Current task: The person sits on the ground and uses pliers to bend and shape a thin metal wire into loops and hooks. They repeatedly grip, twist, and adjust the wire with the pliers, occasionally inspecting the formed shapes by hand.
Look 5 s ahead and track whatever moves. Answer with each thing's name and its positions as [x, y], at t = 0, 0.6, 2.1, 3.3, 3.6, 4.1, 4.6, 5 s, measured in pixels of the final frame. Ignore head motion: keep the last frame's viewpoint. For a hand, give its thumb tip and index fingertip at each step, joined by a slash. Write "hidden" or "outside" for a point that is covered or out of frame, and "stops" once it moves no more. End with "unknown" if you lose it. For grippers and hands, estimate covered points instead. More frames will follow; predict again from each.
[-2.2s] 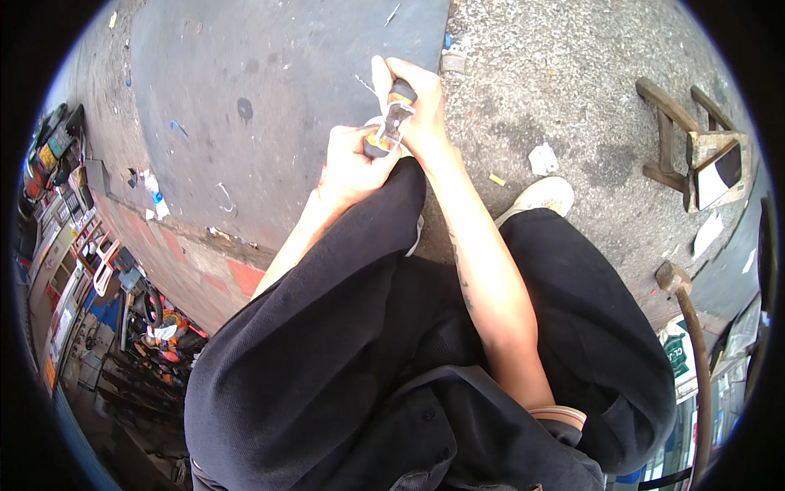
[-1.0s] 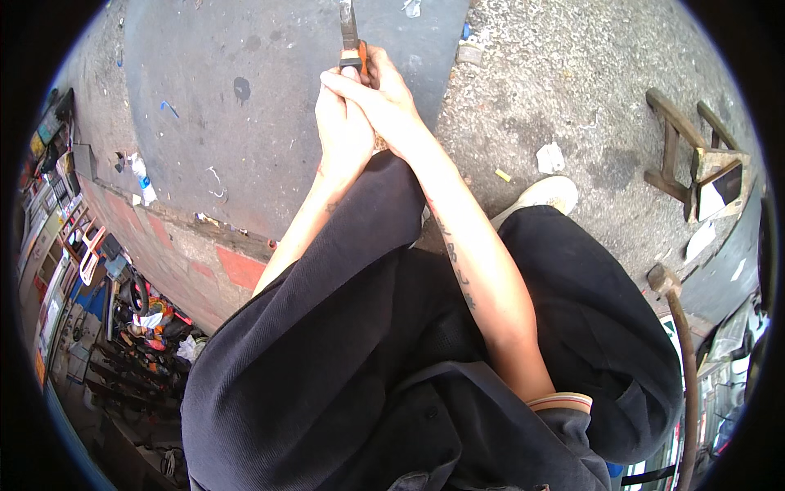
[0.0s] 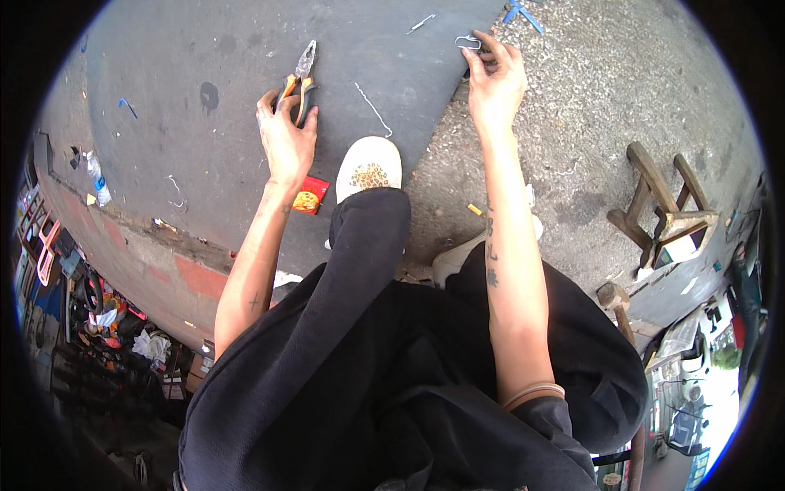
orange and black pliers: [299, 81] [301, 108] stops
looped metal wire: [467, 43] [451, 50] [413, 92] [409, 109] [386, 86] [333, 81] [696, 108] [737, 120]
short hooked metal wire: hidden hidden [384, 104] [393, 117] hidden hidden hidden [714, 110]
left hand: [313, 110]/[297, 99] [408, 57]/[405, 42] [361, 123]/[368, 78] [306, 114]/[333, 71] [334, 87]/[339, 72] [286, 91]/[284, 77] [635, 62]/[689, 53] unknown
right hand: [466, 51]/[475, 35] [456, 59]/[463, 52] [430, 123]/[429, 81] [438, 130]/[433, 97] [388, 103]/[398, 85] [350, 77]/[352, 70] [676, 101]/[658, 43] [704, 115]/[689, 52]

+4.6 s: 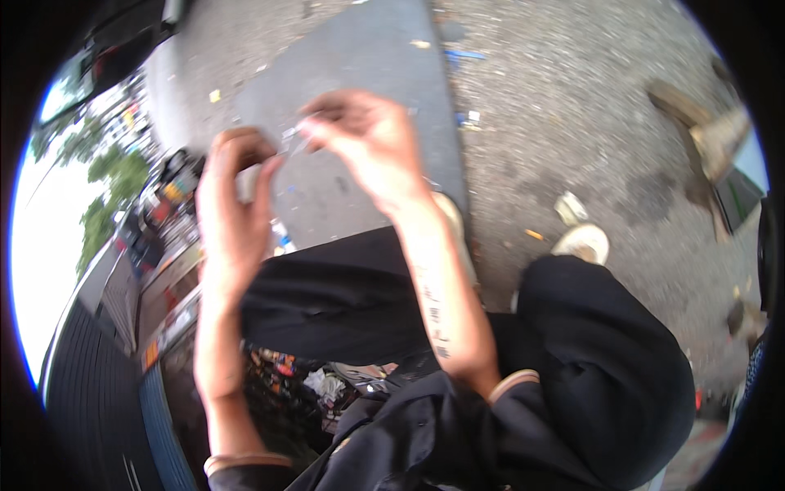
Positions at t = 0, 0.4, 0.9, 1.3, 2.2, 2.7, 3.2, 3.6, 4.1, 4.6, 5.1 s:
looped metal wire: [296, 133] [276, 135] [258, 172] [256, 194] [324, 117] [312, 138] [280, 155] [279, 157] [332, 114] [438, 91] [434, 100]
short hooked metal wire: hidden [285, 154] [276, 167] [280, 167] [278, 163] [273, 155] [275, 149] [281, 152] hidden hidden hidden
left hand: [273, 165]/[266, 155] [267, 165]/[259, 156] [262, 200]/[254, 190] [258, 209]/[247, 200] [264, 212]/[256, 206] [268, 202]/[262, 191] [266, 196]/[261, 182] [275, 190]/[269, 173] [280, 170]/[278, 149] [292, 153]/[290, 140] [298, 153]/[297, 139]
right hand: [306, 130]/[305, 113] [290, 137]/[286, 123] [267, 171]/[264, 159] [267, 193]/[261, 185] [320, 131]/[322, 120] [321, 134]/[312, 126] [290, 173]/[277, 153] [287, 173]/[279, 161] [343, 111]/[339, 109] [442, 92]/[438, 89] [435, 95]/[428, 94]

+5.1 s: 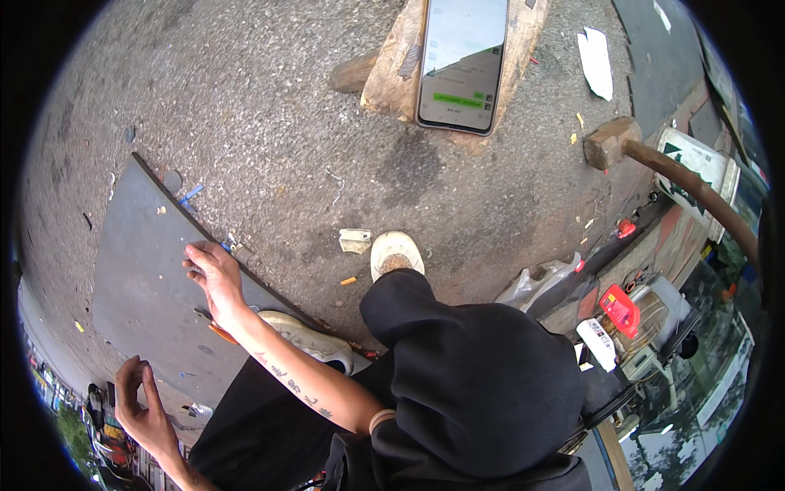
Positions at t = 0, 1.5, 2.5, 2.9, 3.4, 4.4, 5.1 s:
left hand: [142, 371]/[134, 361] [191, 479]/[192, 469] [322, 439]/[330, 436] [316, 434]/[326, 433] [310, 435]/[320, 435] [269, 426]/[281, 429] [122, 412]/[124, 408]
right hand: [190, 248]/[189, 247] [214, 258]/[211, 253] [226, 220]/[222, 220] [219, 229]/[215, 228] [226, 226]/[223, 227] [214, 240]/[209, 236] [117, 343]/[104, 349]

